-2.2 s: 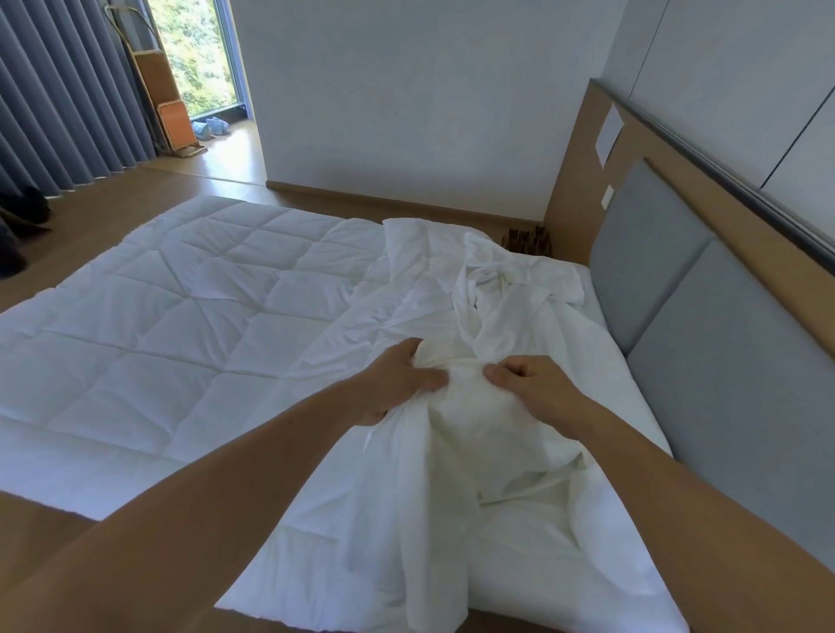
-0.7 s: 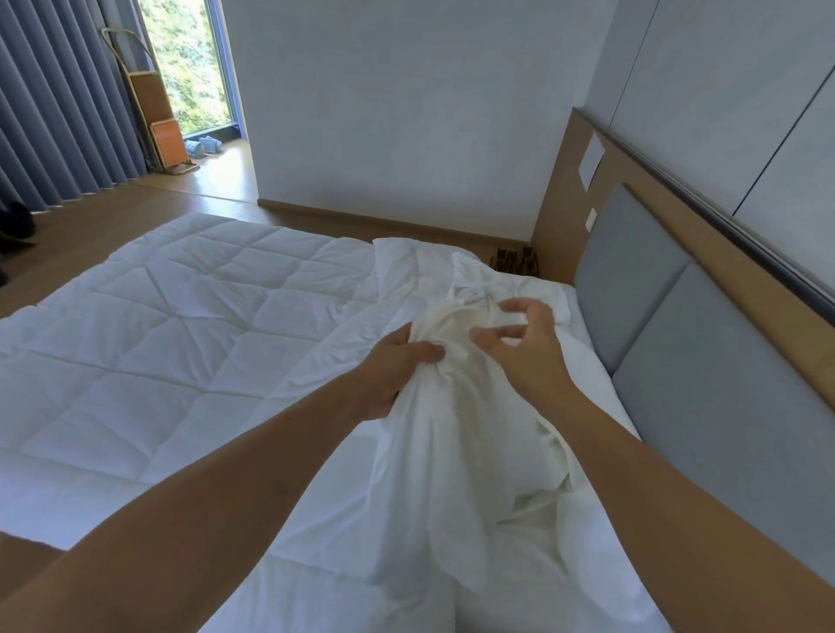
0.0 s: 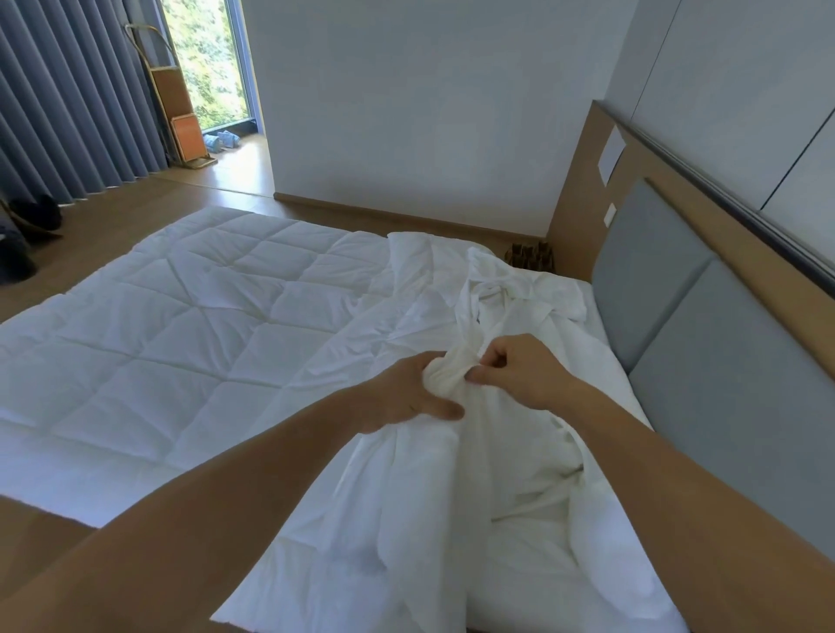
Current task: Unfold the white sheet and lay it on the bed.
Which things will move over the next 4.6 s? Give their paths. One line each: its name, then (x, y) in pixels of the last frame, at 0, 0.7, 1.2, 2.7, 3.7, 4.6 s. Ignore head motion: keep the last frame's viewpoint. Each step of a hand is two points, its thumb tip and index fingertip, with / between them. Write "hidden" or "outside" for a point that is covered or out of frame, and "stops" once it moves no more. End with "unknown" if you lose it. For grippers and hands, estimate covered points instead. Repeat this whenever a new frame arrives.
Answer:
white sheet: (485, 418) (483, 444) (491, 442) (519, 438) (459, 412) (505, 393)
left hand: (467, 410)/(466, 364) (431, 435)/(461, 387) (427, 412)/(426, 401) (465, 422)/(449, 432) (411, 392)/(418, 391) (433, 382)/(441, 368)
right hand: (464, 376)/(484, 378) (464, 430)/(446, 405) (477, 432)/(465, 417) (528, 435)/(507, 425) (458, 403)/(443, 390) (492, 379)/(474, 382)

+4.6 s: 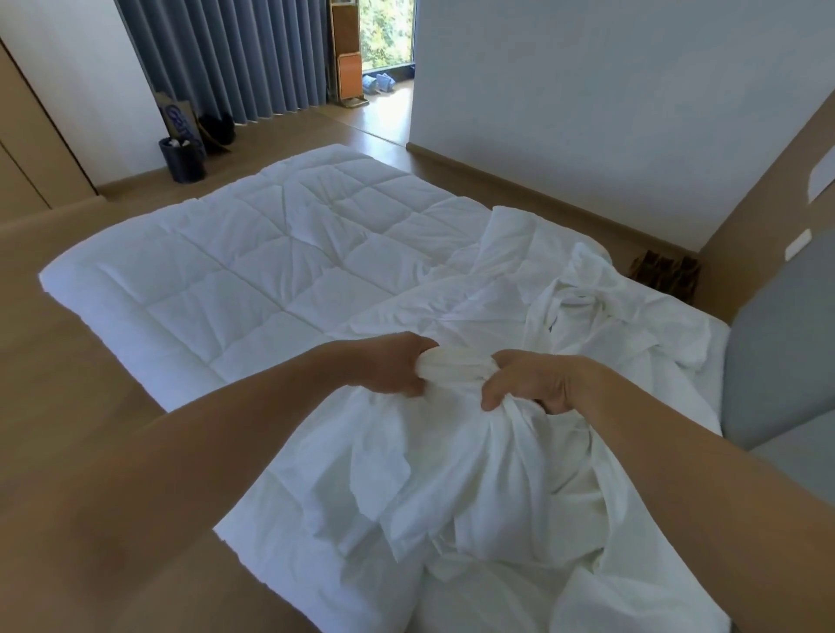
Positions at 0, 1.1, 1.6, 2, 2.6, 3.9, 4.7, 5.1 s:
white sheet: (496, 437) (422, 428) (471, 426) (482, 434) (459, 478) (464, 609) (458, 630) (478, 612)
left hand: (414, 391)/(430, 378) (359, 381)/(382, 378) (439, 409)/(459, 372) (455, 406)/(471, 402) (443, 429)/(444, 430) outside outside outside
right hand: (485, 413)/(465, 408) (431, 448)/(432, 416) (470, 379)/(473, 362) (472, 367)/(509, 360) (442, 502)/(453, 556) outside outside outside

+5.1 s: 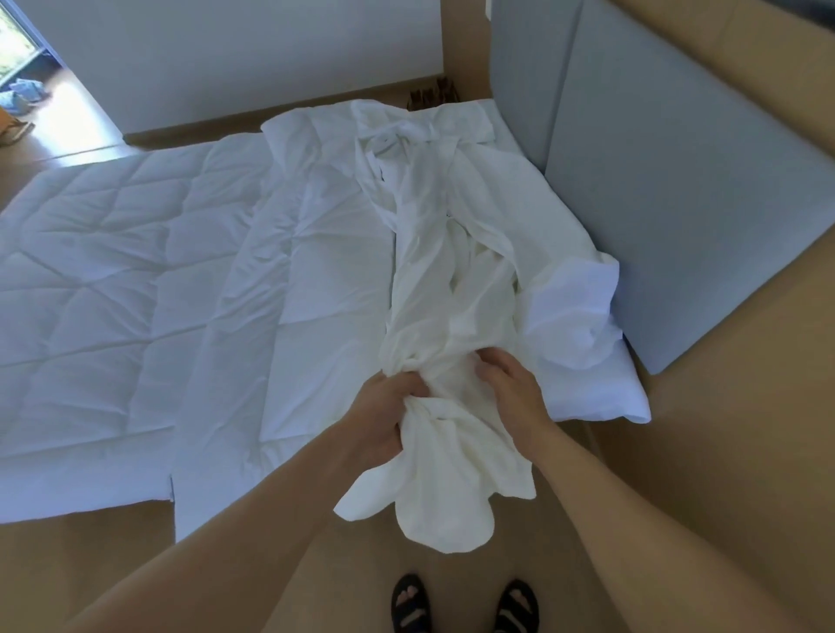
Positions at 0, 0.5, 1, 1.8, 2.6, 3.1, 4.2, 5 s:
white sheet: (454, 307) (449, 307) (455, 298) (459, 302) (468, 305) (449, 298) (439, 300) (431, 292)
left hand: (428, 398)/(436, 379) (411, 373)/(412, 373) (449, 350)/(467, 388) (437, 406)/(455, 393) (457, 358)/(458, 357) (432, 365)/(437, 365) (406, 344)/(418, 342) (410, 349)/(425, 364)
right hand: (477, 364)/(470, 349) (454, 422)/(446, 410) (421, 389)/(456, 408) (487, 386)/(481, 394) (474, 406)/(490, 414) (462, 369)/(448, 377) (440, 355)/(451, 361) (403, 361)/(398, 352)

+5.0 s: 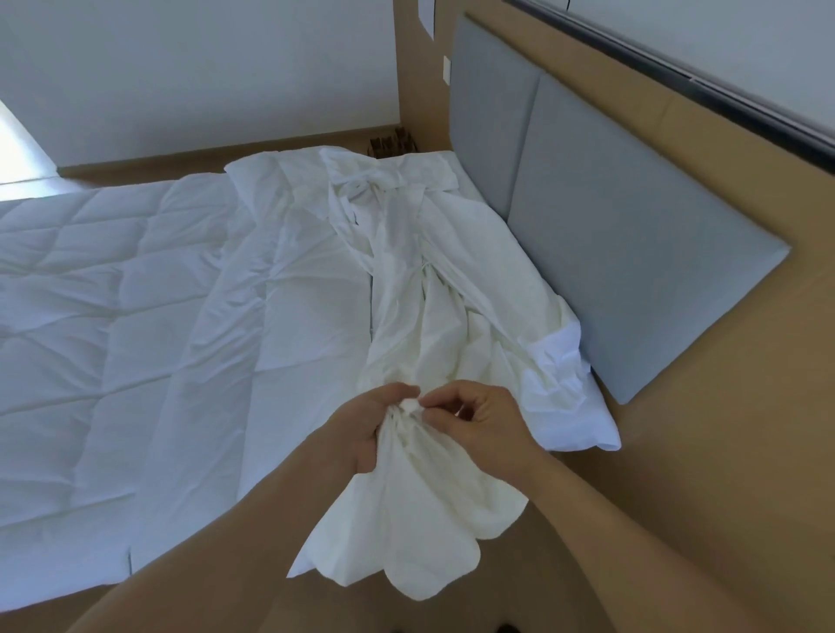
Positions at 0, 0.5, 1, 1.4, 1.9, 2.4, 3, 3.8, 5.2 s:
white sheet: (444, 342) (427, 345) (427, 348) (427, 335) (450, 312) (446, 293) (442, 322) (433, 322) (443, 314)
left hand: (425, 398)/(434, 412) (401, 406)/(409, 389) (390, 407)/(404, 402) (425, 365)/(432, 377) (435, 333)/(442, 320) (425, 354)/(428, 349) (427, 363)/(434, 367) (416, 340)/(422, 322) (423, 322)/(423, 333)
right hand: (424, 412)/(421, 404) (428, 417)/(420, 419) (428, 428)/(423, 423) (405, 401)/(404, 396) (472, 373)/(468, 332) (446, 323)/(438, 318) (450, 346)/(455, 379) (431, 275)/(423, 294) (466, 382)/(457, 379)

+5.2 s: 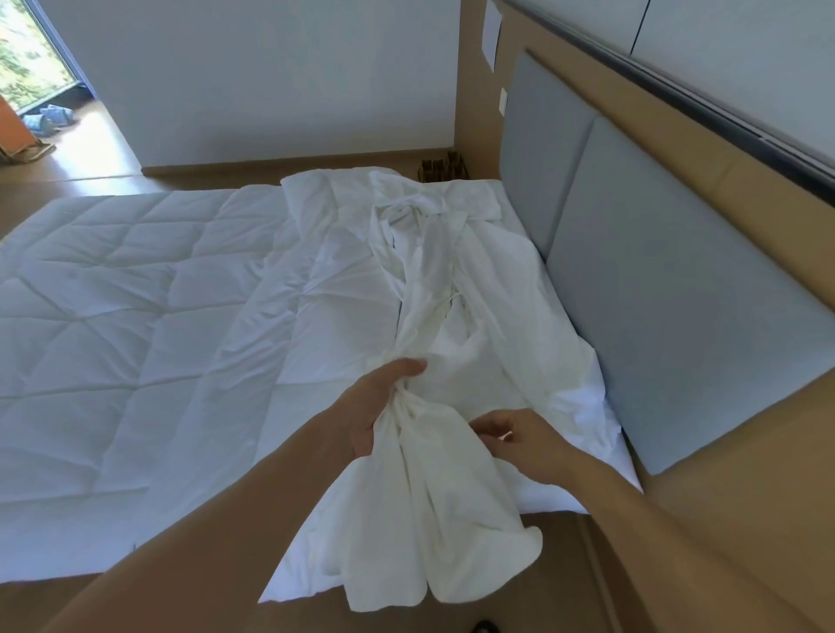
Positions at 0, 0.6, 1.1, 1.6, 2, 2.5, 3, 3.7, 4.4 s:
white sheet: (457, 365) (452, 374) (431, 350) (442, 329) (444, 351) (454, 363) (459, 360) (445, 367) (411, 422)
left hand: (432, 375)/(434, 381) (398, 442)/(390, 424) (430, 406)/(433, 401) (417, 366)/(434, 378) (419, 408)/(428, 394) (427, 404)/(418, 386) (424, 426)/(444, 424) (415, 412)/(439, 416) (386, 550)/(410, 544)
right hand: (473, 439)/(463, 435) (466, 436)/(465, 438) (435, 371)/(436, 386) (411, 364)/(409, 367) (447, 425)/(444, 397) (445, 335)/(456, 353) (497, 352)/(498, 360) (447, 418)/(487, 412) (362, 615)/(365, 626)

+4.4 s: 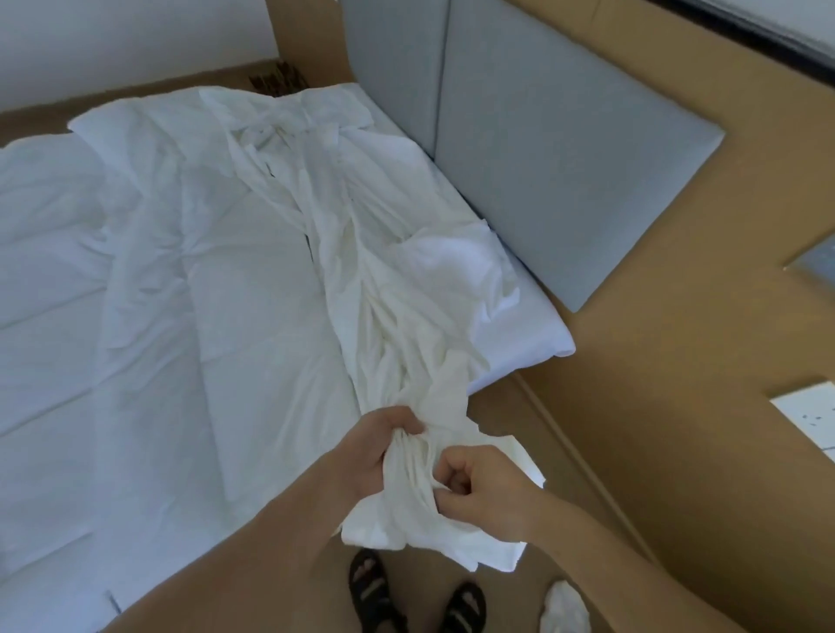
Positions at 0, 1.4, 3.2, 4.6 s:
white sheet: (404, 320) (426, 323) (411, 312) (428, 324)
left hand: (425, 440)/(440, 428) (437, 402)/(438, 396) (421, 384)/(437, 386) (435, 384)/(425, 382)
right hand: (431, 498)/(443, 501) (480, 444)/(504, 454) (429, 379)/(420, 397) (484, 446)/(515, 460)

